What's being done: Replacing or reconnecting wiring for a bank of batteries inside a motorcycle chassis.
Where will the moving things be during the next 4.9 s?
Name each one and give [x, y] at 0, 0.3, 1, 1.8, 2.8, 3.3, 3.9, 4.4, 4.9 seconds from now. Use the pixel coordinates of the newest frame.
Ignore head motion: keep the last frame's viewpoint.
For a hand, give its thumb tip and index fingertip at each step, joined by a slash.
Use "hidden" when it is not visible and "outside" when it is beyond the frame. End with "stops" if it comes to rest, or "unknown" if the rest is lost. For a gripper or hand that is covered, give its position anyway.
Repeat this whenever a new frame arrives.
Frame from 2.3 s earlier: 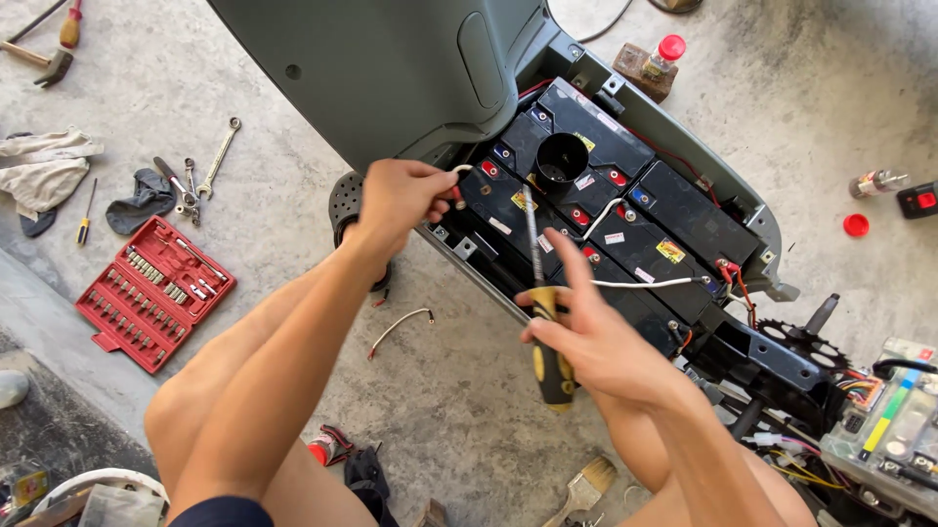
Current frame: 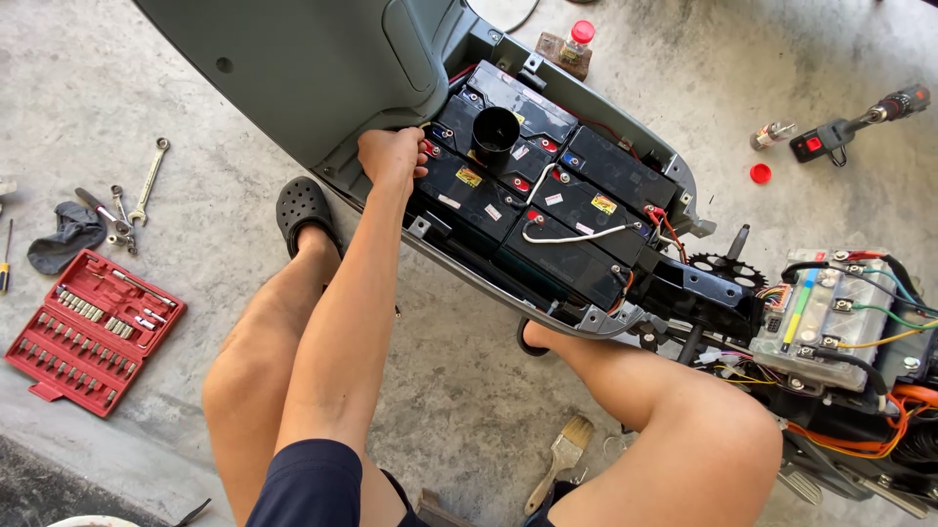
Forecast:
black and yellow screwdriver: hidden hidden [510, 60] [476, 60] [464, 61] stops

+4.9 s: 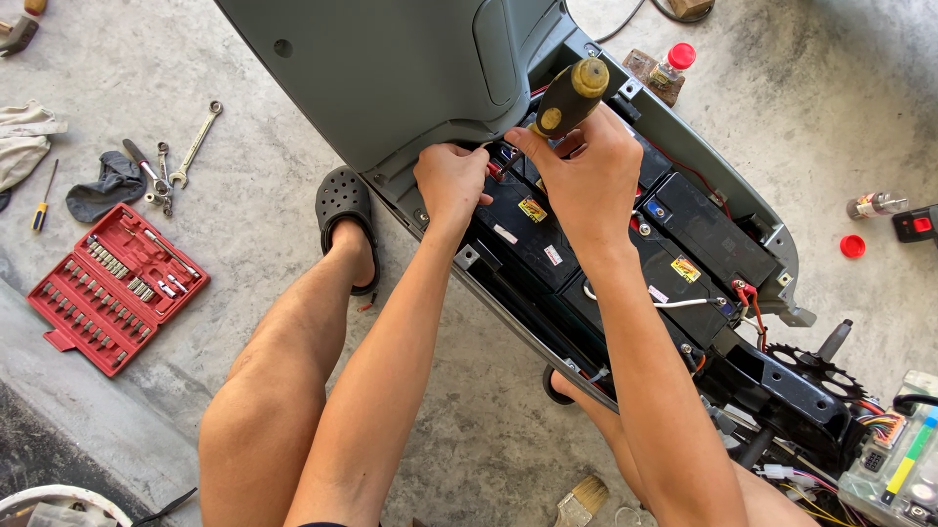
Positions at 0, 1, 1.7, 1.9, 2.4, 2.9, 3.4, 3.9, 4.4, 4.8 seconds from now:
black and yellow screwdriver: [563, 107] [518, 99] [516, 86] [519, 92] hidden hidden hidden [496, 117] stops
left hand: [482, 145]/[481, 169] [484, 146]/[480, 166] [475, 143]/[477, 162] [466, 84]/[476, 99] [502, 107]/[522, 74] [558, 95]/[522, 70] [524, 90]/[519, 58] [506, 102]/[516, 61] [494, 111]/[504, 83] [517, 114]/[504, 74]
right hand: [510, 133]/[549, 125] [489, 142]/[499, 99] [489, 143]/[503, 105] [487, 150]/[513, 108] [502, 153]/[502, 105] [522, 142]/[501, 107] [524, 146]/[495, 135] [520, 147]/[493, 139] [514, 146]/[495, 126] [515, 148]/[501, 124]

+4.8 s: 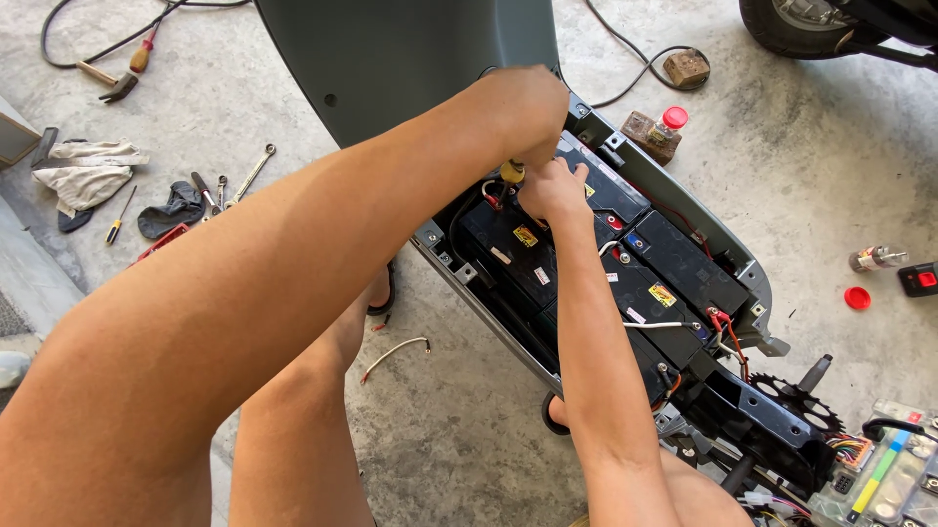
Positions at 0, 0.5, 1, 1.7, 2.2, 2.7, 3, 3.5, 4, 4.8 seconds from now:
black and yellow screwdriver: [513, 167] [513, 172] [518, 174] [519, 172] [518, 173] [510, 170] [509, 169] [455, 201] [511, 347] [474, 319]
round black cup of screws: hidden hidden hidden hidden hidden hidden hidden [562, 208] [568, 210] [574, 232]
left hand: [533, 165]/[523, 131] [564, 148]/[534, 120] [540, 129]/[538, 119] [567, 135]/[536, 116] [537, 137]/[541, 120] [522, 167]/[533, 138] [519, 172]/[522, 149] [501, 188]/[462, 182] [534, 361]/[500, 335] [522, 299]/[522, 282]
right hand: [534, 194]/[522, 173] [529, 192]/[527, 182] [534, 193]/[517, 187] [534, 192]/[519, 184] [536, 192]/[519, 182] [532, 187]/[523, 171] [530, 189]/[521, 172] [582, 181]/[575, 166] [584, 210]/[569, 198] [612, 254]/[605, 233]

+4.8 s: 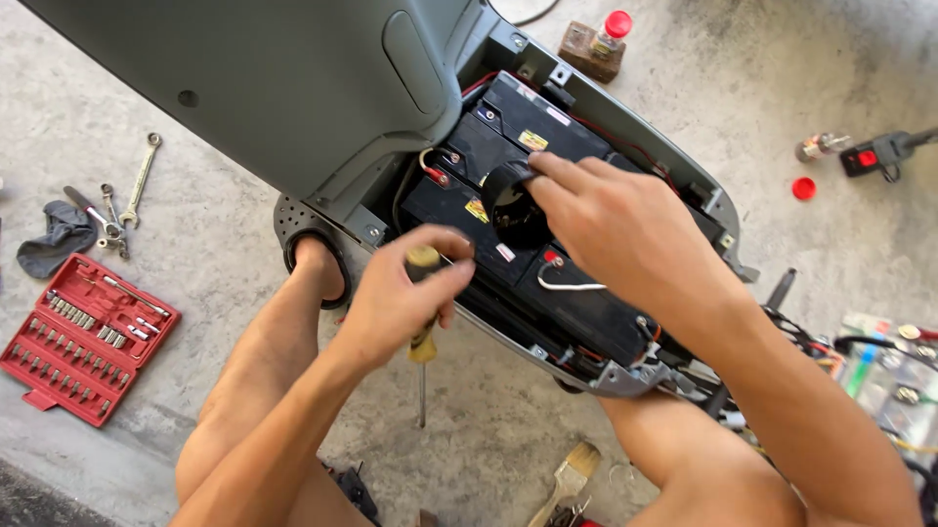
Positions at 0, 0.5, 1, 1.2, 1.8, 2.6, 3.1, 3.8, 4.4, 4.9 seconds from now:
black and yellow screwdriver: [422, 315] [489, 361] [509, 370] [510, 368] [495, 359] [451, 317] [462, 247] [337, 277] [341, 275] [346, 273]
round black cup of screws: [513, 201] [606, 341] [614, 344] [618, 341] [626, 337] [520, 245] [521, 257] [485, 247] stops
small terminal screw: hidden hidden hidden hidden [628, 384] [689, 317] [662, 290] hidden hidden hidden
left hand: [470, 284]/[468, 262] [551, 366]/[552, 306] [571, 376]/[565, 316] [571, 376]/[567, 316] [557, 336]/[552, 288] [491, 245]/[484, 257] [492, 239]/[479, 226] [434, 193]/[441, 161] [434, 182]/[442, 154] [439, 177]/[441, 161]
right hand: [557, 218]/[547, 196] [612, 368]/[602, 334] [612, 368]/[612, 361] [617, 365]/[616, 356] [630, 396]/[640, 375] [694, 334]/[701, 311] [669, 303]/[666, 279] [478, 157]/[468, 144] [470, 157]/[462, 151] [473, 160]/[464, 153]

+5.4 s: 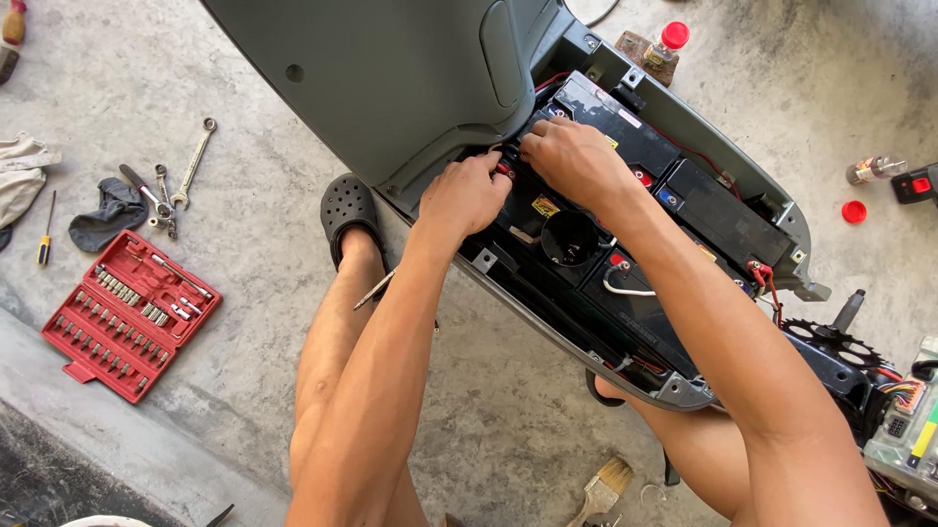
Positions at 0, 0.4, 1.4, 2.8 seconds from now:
black and yellow screwdriver: [403, 263] [484, 125] [503, 122] hidden
left hand: [500, 175]/[498, 169] [532, 117]/[496, 129] [535, 109]/[527, 94] [578, 93]/[542, 76]
right hand: [527, 157]/[531, 153] [528, 168]/[534, 160] [497, 182]/[500, 157] [492, 175]/[491, 163]

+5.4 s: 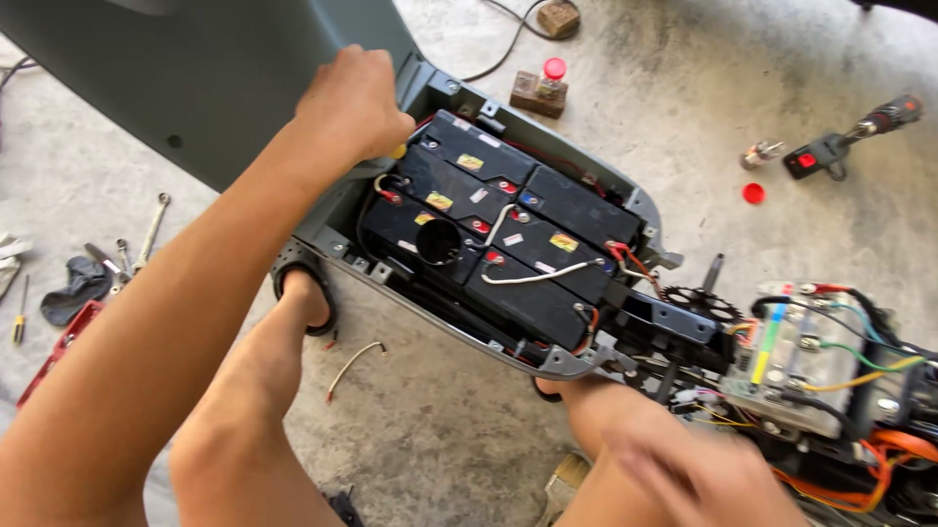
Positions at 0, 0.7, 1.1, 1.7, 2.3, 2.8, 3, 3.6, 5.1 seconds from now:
black and yellow screwdriver: [396, 146] [398, 134] [394, 141] [396, 73] [380, 97] [381, 94] [381, 94] [388, 101] [347, 98]
left hand: [391, 117]/[381, 96] [401, 85]/[379, 87] [407, 81]/[377, 74] [396, 39]/[402, 59] [376, 49]/[388, 75] [384, 58]/[394, 91] [387, 60]/[395, 96] [387, 63]/[394, 100] [360, 65]/[376, 104]

